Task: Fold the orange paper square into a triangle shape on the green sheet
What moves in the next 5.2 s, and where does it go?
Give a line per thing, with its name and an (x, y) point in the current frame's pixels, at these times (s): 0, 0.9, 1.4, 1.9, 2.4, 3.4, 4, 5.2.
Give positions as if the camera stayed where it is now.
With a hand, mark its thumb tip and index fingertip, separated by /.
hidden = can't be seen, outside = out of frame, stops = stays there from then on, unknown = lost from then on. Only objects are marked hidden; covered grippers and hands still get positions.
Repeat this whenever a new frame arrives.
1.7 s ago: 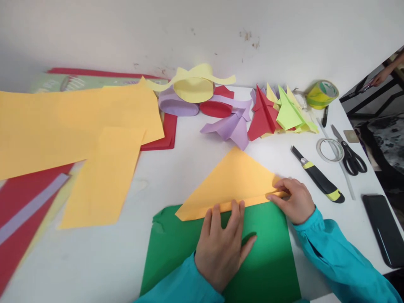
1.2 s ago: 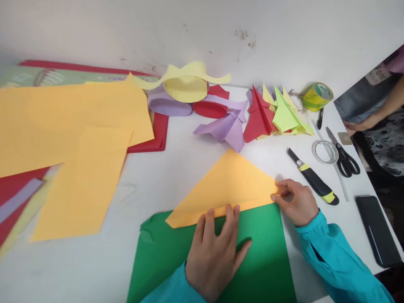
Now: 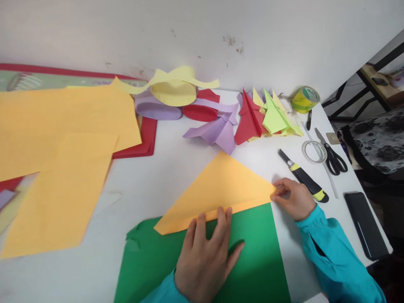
orange folded paper triangle: (218, 190) (221, 189) (222, 189) stops
left hand: (238, 239)/(230, 212) (238, 239)/(231, 213) (242, 241)/(231, 214) (244, 246)/(227, 212) (243, 247)/(214, 214) (233, 241)/(204, 216) (238, 242)/(220, 215) (220, 245)/(179, 229)
right hand: (274, 196)/(273, 187) (258, 208)/(255, 203) (234, 217)/(233, 215) (233, 219)/(231, 215) (234, 218)/(231, 215) (232, 217)/(233, 215) (234, 218)/(233, 213) (235, 218)/(235, 216)

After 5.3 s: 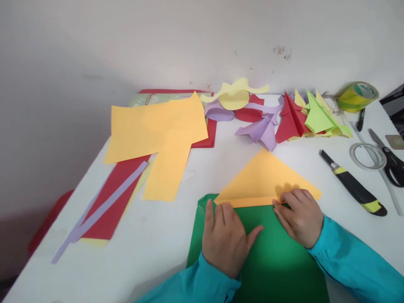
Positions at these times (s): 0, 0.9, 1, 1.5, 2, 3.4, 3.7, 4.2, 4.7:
left hand: (259, 223)/(230, 202) (281, 241)/(272, 210) (283, 241)/(272, 210) (286, 240)/(272, 210) (284, 241)/(271, 209) (284, 225)/(276, 203) (276, 221)/(270, 205) (256, 214)/(254, 212) (246, 215)/(245, 201)
right hand: (276, 206)/(275, 207) (295, 205)/(293, 209) (297, 204)/(296, 208) (307, 202)/(305, 209) (317, 204)/(316, 210) (277, 206)/(278, 209) (277, 206)/(277, 206) (278, 204)/(282, 212) (278, 205)/(280, 209)

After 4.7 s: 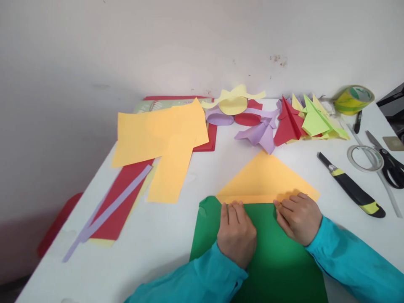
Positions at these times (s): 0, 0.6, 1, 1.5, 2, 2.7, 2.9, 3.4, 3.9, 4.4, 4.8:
orange folded paper triangle: (265, 180) (266, 180) (265, 181) (265, 179) (268, 181) (264, 185) (260, 185) (260, 184) (252, 179) stops
left hand: (245, 216)/(244, 203) (235, 213)/(229, 205) (240, 202)/(228, 209) (265, 204)/(266, 200) (269, 208)/(272, 206) (268, 212)/(269, 214) (264, 210)/(266, 213) (262, 208)/(264, 212) (252, 201)/(256, 205) (251, 200)/(254, 204) (251, 199)/(251, 204)
right hand: (276, 207)/(278, 211) (276, 207)/(280, 213) (276, 206)/(281, 214) (273, 204)/(272, 199) (275, 206)/(272, 206) (277, 211)/(276, 213) (282, 208)/(280, 211) (286, 209)/(286, 212) (296, 200)/(296, 203) (298, 200)/(299, 203) (303, 199)/(301, 202)

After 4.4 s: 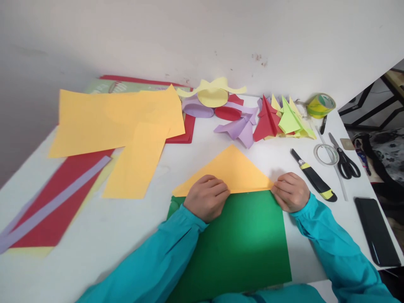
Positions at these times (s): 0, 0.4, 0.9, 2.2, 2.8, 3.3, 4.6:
orange folded paper triangle: (231, 172) (232, 172) (232, 173) (248, 178) (255, 173) (255, 173) (245, 178)
left hand: (227, 192)/(230, 196) (227, 191)/(227, 195) (228, 191)/(229, 195) (240, 201)/(237, 205) (226, 190)/(224, 197) (214, 186)/(215, 192) (233, 197)/(236, 199)
right hand: (271, 191)/(272, 193) (275, 190)/(273, 192) (277, 191)/(274, 189) (255, 198)/(254, 201) (263, 191)/(261, 194) (263, 189)/(263, 195) (254, 199)/(254, 201)

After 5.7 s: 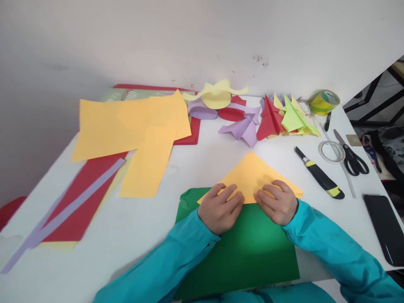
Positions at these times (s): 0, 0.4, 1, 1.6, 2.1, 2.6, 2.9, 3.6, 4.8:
orange folded paper triangle: (251, 179) (257, 175) (260, 173) (252, 176) (245, 179) (235, 172) (232, 170) (236, 173) (243, 177)
left hand: (241, 198)/(242, 202) (230, 189)/(232, 195) (221, 185)/(221, 192) (240, 199)/(247, 196) (240, 196)/(243, 198) (226, 185)/(229, 188) (222, 182)/(226, 185) (236, 190)/(239, 192) (249, 201)/(253, 201)
right hand: (259, 198)/(256, 198) (263, 190)/(261, 192) (266, 187)/(263, 190) (261, 196)/(255, 195) (260, 195)/(260, 198) (274, 181)/(274, 186) (277, 179)/(277, 182) (268, 185)/(266, 183) (257, 202)/(253, 202)

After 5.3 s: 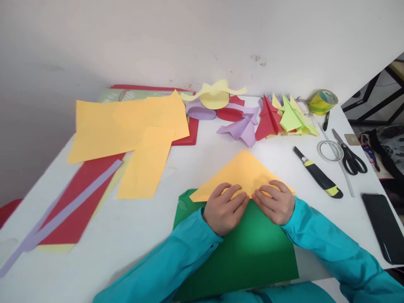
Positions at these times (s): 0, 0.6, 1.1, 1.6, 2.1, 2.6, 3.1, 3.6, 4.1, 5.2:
orange folded paper triangle: (244, 177) (244, 177) (249, 173) (244, 178) (238, 177) (228, 173) (221, 167) (238, 175) (238, 177) (253, 174)
left hand: (247, 199)/(250, 201) (246, 200)/(249, 201) (239, 195)/(243, 196) (248, 206)/(252, 203) (240, 199)/(244, 200) (228, 191)/(234, 194) (223, 186)/(229, 189) (244, 199)/(248, 199) (247, 201)/(251, 202) (241, 197)/(244, 198)
right hand: (257, 200)/(253, 200) (258, 199)/(253, 199) (264, 195)/(259, 195) (257, 206)/(252, 205) (260, 199)/(257, 199) (267, 188)/(265, 189) (271, 182)/(271, 181) (259, 199)/(252, 198) (257, 200)/(252, 200) (261, 194)/(258, 194)

